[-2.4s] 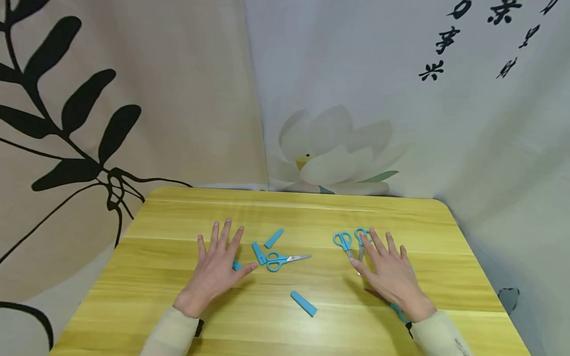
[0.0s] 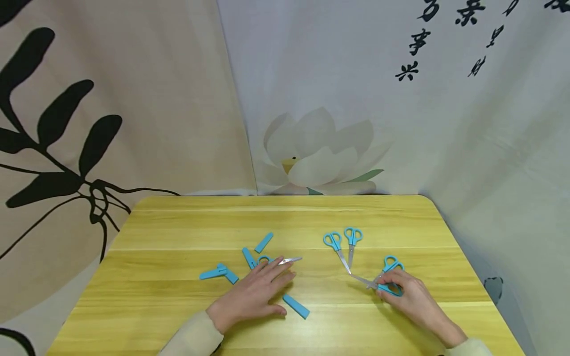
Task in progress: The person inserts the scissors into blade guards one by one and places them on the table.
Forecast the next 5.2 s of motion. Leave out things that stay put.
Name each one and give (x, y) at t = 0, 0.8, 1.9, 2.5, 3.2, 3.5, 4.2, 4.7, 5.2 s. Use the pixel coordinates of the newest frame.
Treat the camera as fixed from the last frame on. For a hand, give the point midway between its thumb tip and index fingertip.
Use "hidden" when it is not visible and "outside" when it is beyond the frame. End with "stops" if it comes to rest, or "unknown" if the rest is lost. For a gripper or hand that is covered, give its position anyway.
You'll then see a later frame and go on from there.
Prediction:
blue-handled scissors: (377, 286) (372, 281) (349, 265) (328, 265) (316, 268) (314, 267) (305, 267) (301, 266) (298, 266)
blue blade guard: (297, 307) (298, 306) (293, 273) (282, 266) (278, 265) stops
left hand: (286, 294) (295, 310) (293, 275) (282, 268) (278, 267) stops
right hand: (370, 289) (365, 284) (342, 267) (323, 268) (312, 270) (310, 269) (301, 268) (298, 267) (295, 268)

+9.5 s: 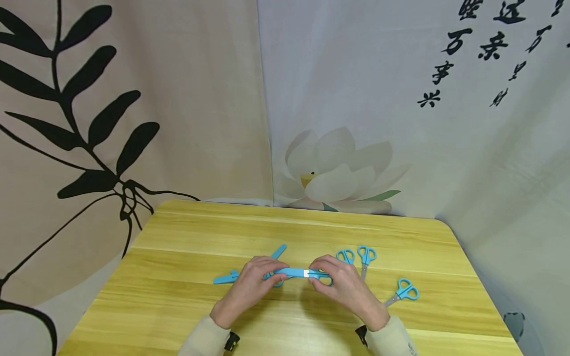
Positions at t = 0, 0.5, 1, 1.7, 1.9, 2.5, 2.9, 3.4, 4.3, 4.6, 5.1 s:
blue-handled scissors: (309, 273) (308, 273) (308, 273) (307, 274) (307, 273) (306, 273) (306, 272) (307, 276) (305, 277) (304, 274) (291, 264)
blue blade guard: (289, 272) (290, 272) (290, 272) (290, 272) (290, 271) (290, 271) (291, 270) (291, 275) (293, 276) (292, 275) (279, 263)
left hand: (284, 273) (284, 273) (284, 274) (284, 272) (284, 273) (284, 272) (286, 272) (286, 278) (288, 279) (288, 277) (272, 264)

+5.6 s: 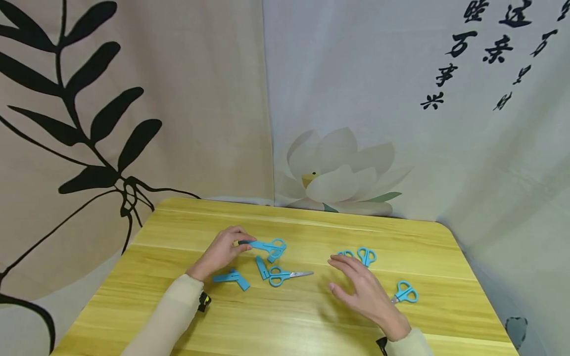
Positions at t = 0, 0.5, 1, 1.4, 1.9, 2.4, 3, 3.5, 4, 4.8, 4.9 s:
blue-handled scissors: (396, 299) (396, 299) (396, 299) (396, 299) (396, 299) (396, 299) (397, 299) (398, 298) (400, 298) (386, 286) (382, 286)
left hand: (249, 245) (245, 238) (245, 236) (244, 237) (247, 233) (253, 246) (258, 258) (271, 261) (275, 267) (246, 267) (242, 268)
right hand: (324, 273) (325, 277) (326, 279) (325, 280) (326, 279) (342, 272) (382, 286) (390, 299) (393, 299) (380, 289) (377, 288)

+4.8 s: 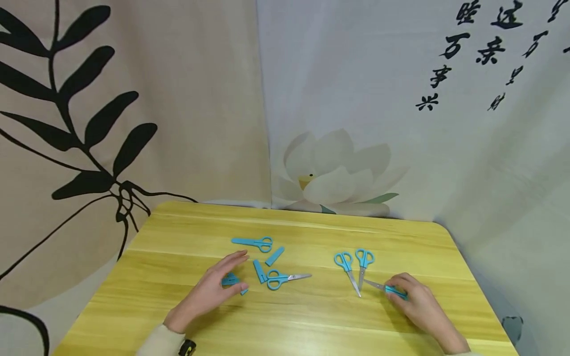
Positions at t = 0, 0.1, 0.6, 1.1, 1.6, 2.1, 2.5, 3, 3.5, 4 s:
blue-handled scissors: (385, 288) (381, 288) (369, 289) (369, 291) (359, 285) (343, 278) (336, 273) (327, 275) (317, 279) (314, 279)
blue blade guard: (227, 281) (227, 281) (221, 282) (223, 283) (230, 279) (247, 278) (256, 275) (265, 276) (268, 278) (271, 277)
left hand: (244, 270) (240, 272) (223, 280) (225, 282) (231, 281) (247, 280) (257, 276) (266, 278) (269, 279) (271, 279)
right hand: (379, 291) (375, 290) (364, 292) (364, 294) (354, 289) (340, 281) (332, 276) (323, 279) (314, 281) (310, 282)

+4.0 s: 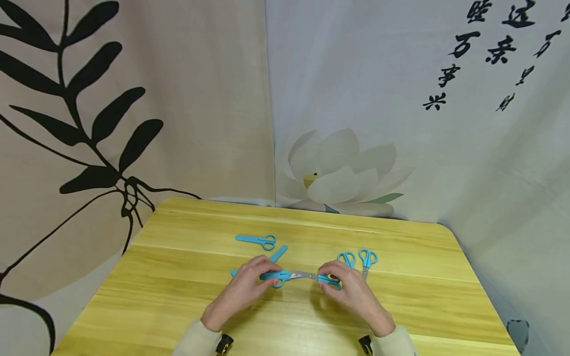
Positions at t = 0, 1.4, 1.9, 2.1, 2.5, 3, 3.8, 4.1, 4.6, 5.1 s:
blue-handled scissors: (318, 278) (314, 274) (316, 272) (315, 272) (312, 272) stops
blue blade guard: (275, 275) (282, 272) (289, 270) stops
left hand: (275, 277) (281, 273) (288, 273) (289, 273) (291, 273) (289, 272) (290, 273) (290, 273) (289, 274) (285, 269)
right hand: (313, 280) (311, 276) (312, 273) (310, 273) (307, 275) stops

